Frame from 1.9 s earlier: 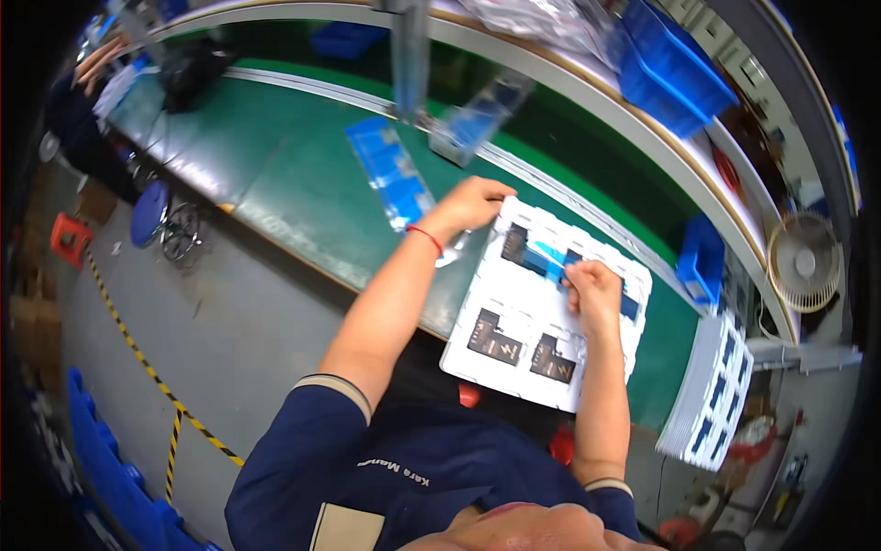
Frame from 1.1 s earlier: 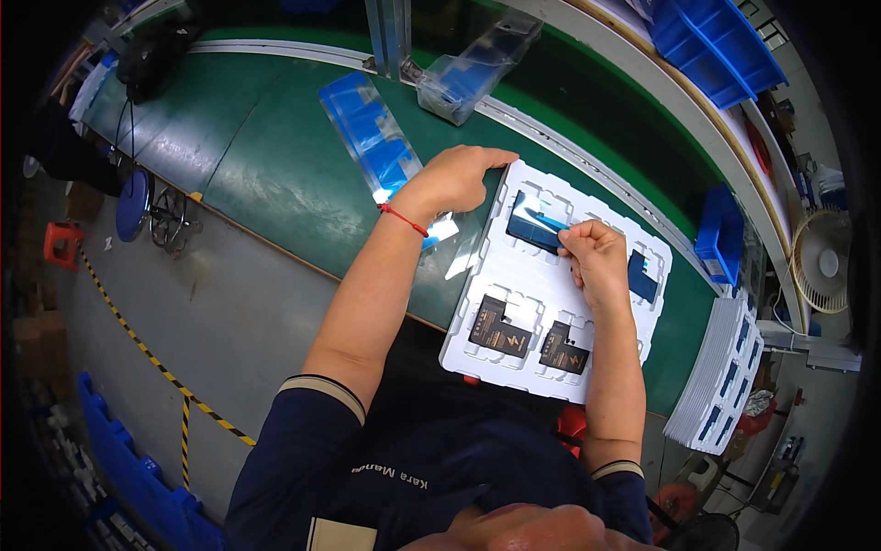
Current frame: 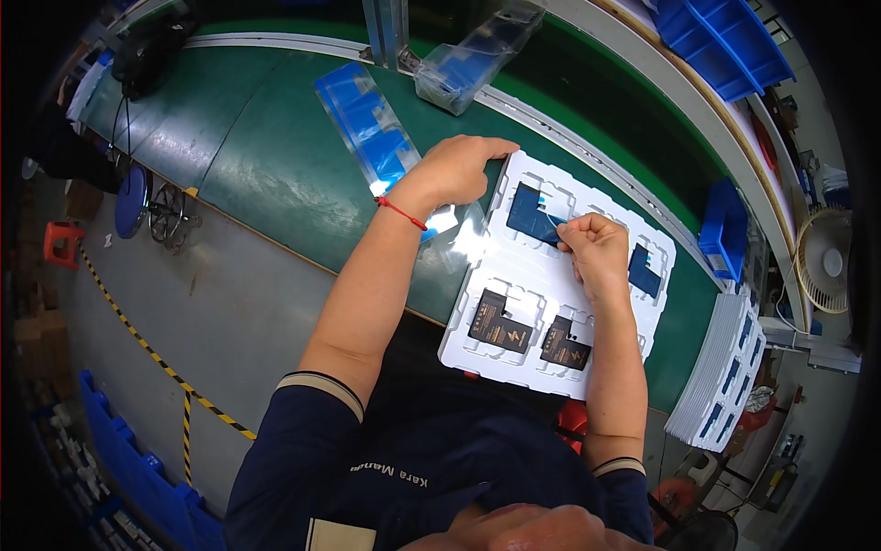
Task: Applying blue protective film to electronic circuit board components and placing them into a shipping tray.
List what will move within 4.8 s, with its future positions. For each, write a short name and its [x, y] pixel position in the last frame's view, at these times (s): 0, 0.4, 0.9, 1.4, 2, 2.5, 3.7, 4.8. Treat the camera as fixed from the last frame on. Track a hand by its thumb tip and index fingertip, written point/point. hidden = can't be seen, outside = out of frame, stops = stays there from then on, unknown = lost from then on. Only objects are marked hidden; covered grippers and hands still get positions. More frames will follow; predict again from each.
clear film backing strip: [463, 234] [459, 227] [555, 334] [606, 404] hidden hidden hidden hidden
clear film backing strip: hidden hidden hidden hidden hidden [395, 185] [532, 320] [555, 331]
blue protective film piece: hidden hidden hidden hidden hidden hidden [557, 334] [579, 366]
left hand: [473, 171]/[514, 150] [474, 169]/[513, 147] [574, 286]/[606, 262] [396, 185]/[390, 151] [413, 207]/[391, 166] [405, 188]/[398, 167] [544, 330]/[548, 305] [574, 366]/[570, 351]
right hand: [561, 227]/[562, 232] [557, 232]/[570, 220] [496, 368]/[539, 293] [612, 411]/[605, 411] [583, 343]/[578, 343] [559, 364]/[557, 366] [562, 337]/[566, 326] [587, 370]/[608, 332]

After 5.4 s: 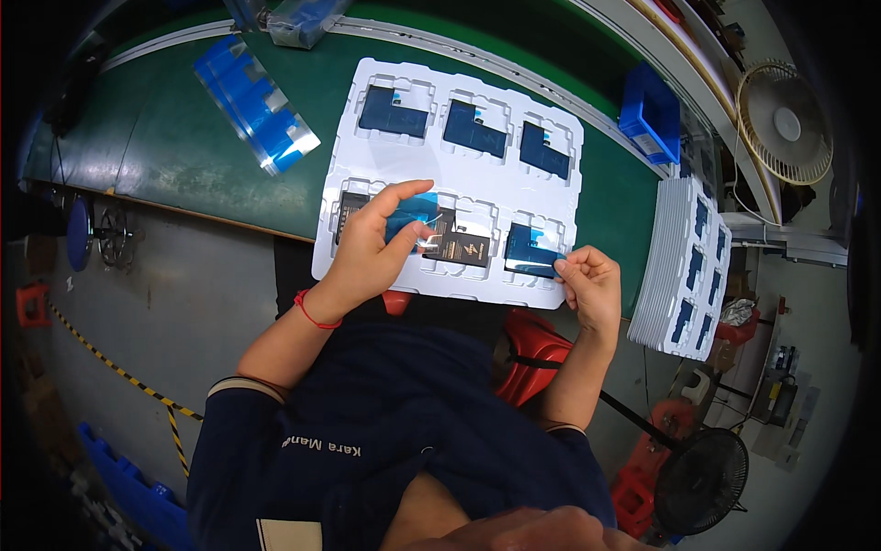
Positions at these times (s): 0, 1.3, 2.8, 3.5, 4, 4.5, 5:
clear film backing strip: [409, 207] [411, 205] [395, 198] [362, 190] [328, 187] [301, 185] [297, 184]
blue protective film piece: [410, 216] [412, 216] [514, 246] [470, 241] [456, 238] stops
left hand: [420, 228]/[430, 187] [421, 230]/[431, 188] [435, 255]/[425, 227] [362, 213]/[377, 192] [385, 213]/[386, 183] [415, 225]/[415, 199] [441, 239]/[427, 192]
right hand: [558, 260]/[564, 265] [551, 263]/[558, 269] [519, 255]/[559, 206] [509, 257]/[521, 259] [494, 245]/[502, 254] [492, 249]/[500, 256] [487, 249]/[492, 258]

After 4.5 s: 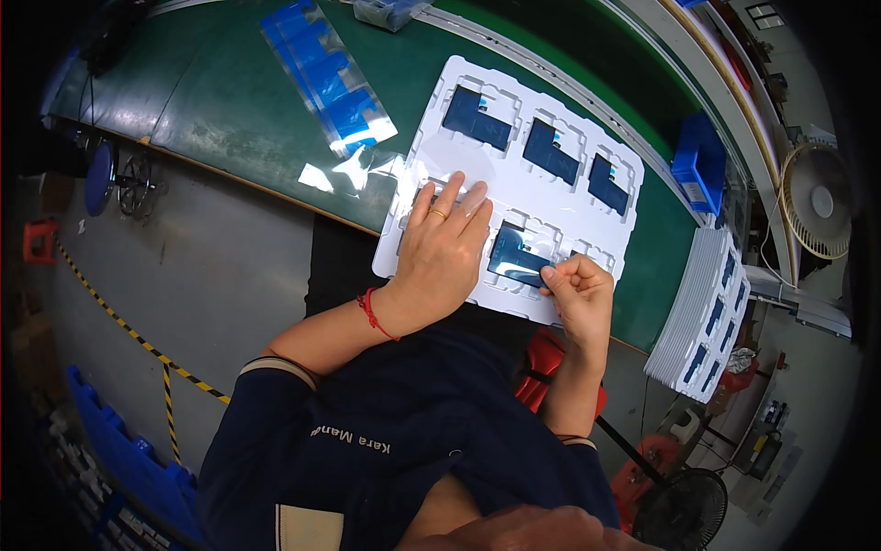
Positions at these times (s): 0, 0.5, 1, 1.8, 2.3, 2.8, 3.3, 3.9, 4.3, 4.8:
clear film backing strip: [369, 172] [365, 170] [421, 199] hidden hidden hidden hidden hidden hidden hidden
clear backing strip with blue films: hidden hidden hidden [326, 81] [326, 75] [339, 94] [393, 133] [299, 125] [387, 190] [273, 148]
blue protective film piece: hidden hidden hidden hidden hidden hidden [426, 197] [497, 263] [441, 234] [448, 227]
left hand: [480, 235]/[484, 209] [502, 252]/[498, 205] [509, 256]/[524, 214] [366, 120]/[329, 79] [332, 105]/[321, 91] [370, 122]/[355, 118] [437, 213]/[426, 191] [357, 152]/[364, 120] [429, 231]/[419, 226] [351, 166]/[349, 138]
right hand: [545, 269]/[551, 278] [539, 268]/[543, 277] [549, 280]/[582, 260] [574, 316]/[571, 314] [549, 299]/[551, 295] [511, 368]/[509, 351] [465, 206]/[465, 192] [500, 276]/[517, 265] [461, 239]/[478, 194] [477, 233]/[484, 239]

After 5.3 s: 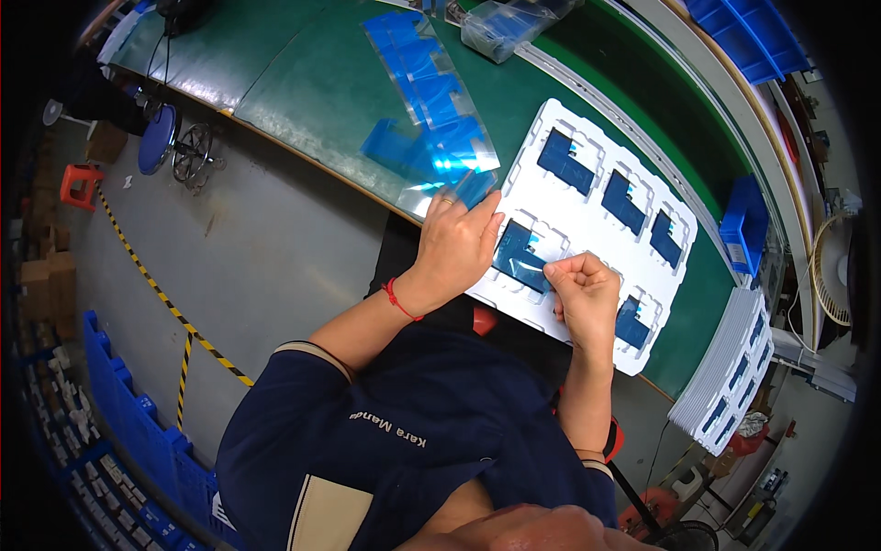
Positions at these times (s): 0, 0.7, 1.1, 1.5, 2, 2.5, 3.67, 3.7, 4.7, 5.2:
white plastic tray with six components: [600, 242] [600, 242] [600, 242] [600, 242] [604, 239] [602, 240] [728, 369] [725, 368] [746, 381] [746, 381]
blue protective film piece: [566, 163] [566, 163] [566, 163] [566, 163] [566, 163] [566, 164] [761, 342] [757, 341] [767, 357] [767, 357]
blue protective film piece: [632, 324] [632, 324] [632, 324] [632, 324] [636, 326] [639, 328] [697, 403] [694, 402] [716, 415] [716, 415]
blue protective film piece: [582, 291] [582, 291] [582, 291] [582, 291] [582, 291] [585, 292] [722, 358] [719, 357] [739, 372] [739, 372]
clear backing strip with blue films: [424, 163] [426, 159] [427, 158] [425, 157] [418, 158] [422, 163] [439, 115] [439, 116] [601, 220] [581, 244]
blue protective film piece: [523, 258] [524, 258] [523, 257] [521, 259] [523, 255] [519, 255] [739, 311] [736, 309] [758, 331] [758, 331]
blue protective film piece: hidden hidden hidden hidden hidden hidden hidden hidden [612, 256] [608, 286]
left hand: [495, 217]/[494, 198] [494, 217]/[495, 197] [495, 216]/[496, 196] [512, 241]/[494, 196] [507, 231]/[490, 197] [501, 225]/[499, 199] [451, 167]/[453, 147] [452, 167]/[454, 148] [599, 272]/[616, 241] [583, 295]/[613, 234]
right hand: [549, 265]/[552, 273] [550, 265]/[554, 271] [549, 265]/[553, 271] [544, 268]/[548, 272] [640, 286]/[662, 278] [665, 303]/[669, 306] [703, 429]/[701, 437] [700, 427]/[698, 439] [628, 305]/[654, 282] [597, 299]/[614, 282]

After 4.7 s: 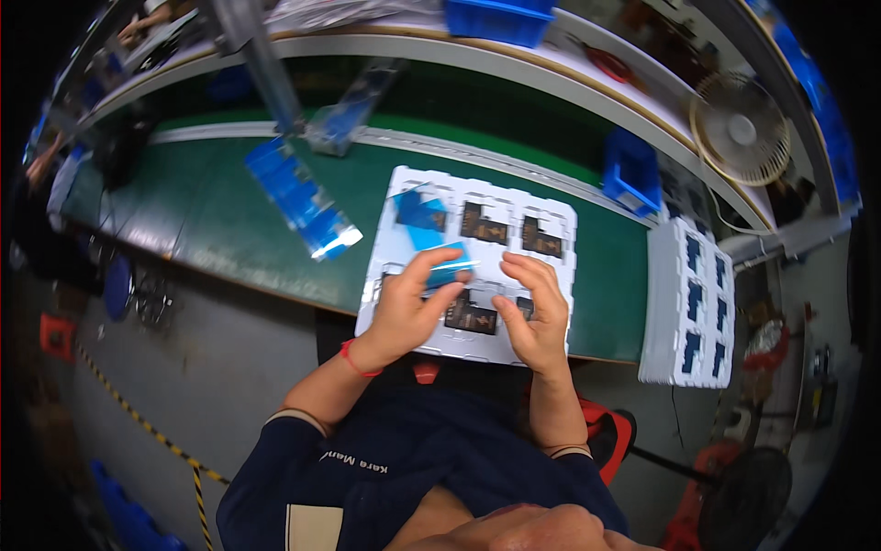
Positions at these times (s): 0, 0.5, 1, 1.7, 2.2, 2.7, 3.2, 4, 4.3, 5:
clear backing strip with blue films: [429, 242] [428, 270] [444, 263] [462, 258] [447, 262] [448, 265] [448, 264] [457, 274] [454, 283] [435, 280]
blue protective film piece: [449, 266] [463, 292] [472, 286] [490, 281] [540, 238] [540, 239] [537, 240] [525, 233] stops
blue protective film piece: hidden hidden hidden [463, 268] [447, 270] [449, 271] [450, 271] [461, 280] [464, 289] [466, 286]
blue protective film piece: hidden hidden hidden [462, 230] [444, 233] [445, 234] [445, 234] [446, 252] [450, 274] [440, 252]
left hand: [456, 284]/[456, 252] [454, 310]/[453, 248] [466, 295]/[458, 295] [468, 294]/[464, 290] [448, 292]/[456, 279] [448, 292]/[456, 280] [450, 292]/[457, 280] [452, 301]/[450, 244] [456, 299]/[461, 274] [455, 293]/[449, 276]
right hand: [497, 299]/[505, 267] [472, 308]/[478, 286] [492, 291]/[496, 277] [512, 279]/[514, 276] [560, 241]/[565, 245] [558, 241]/[563, 246] [555, 245]/[561, 249] [468, 298]/[473, 271] [472, 300]/[477, 284] [476, 294]/[487, 237]

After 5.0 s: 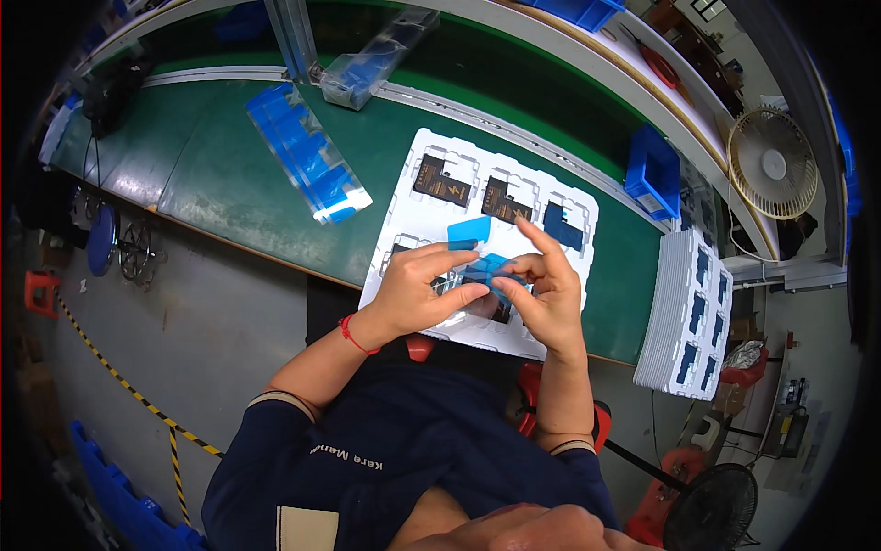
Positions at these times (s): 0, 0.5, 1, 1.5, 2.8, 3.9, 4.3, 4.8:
clear backing strip with blue films: [461, 262] [435, 261] [442, 266] [439, 267] [437, 272] [388, 295] [381, 304] [394, 319]
blue protective film piece: [493, 273] [526, 211] [509, 204] [509, 204] [491, 193] [491, 193] [491, 193] hidden
blue protective film piece: [469, 231] [450, 237] [449, 236] [449, 236] [452, 254] [430, 233] [447, 199] [449, 185]
left hand: [480, 278]/[475, 258] [457, 274]/[456, 261] [447, 275]/[456, 257] [443, 272]/[454, 257] [448, 280]/[453, 222] [423, 244]/[439, 254] [421, 235]/[432, 223] [428, 255]/[434, 245]
right hand: [501, 282]/[522, 222] [553, 224]/[554, 227] [533, 211]/[536, 216] [531, 212]/[534, 214] [465, 278]/[468, 260] [464, 269]/[458, 245] [473, 202]/[475, 206] [471, 185]/[473, 189]

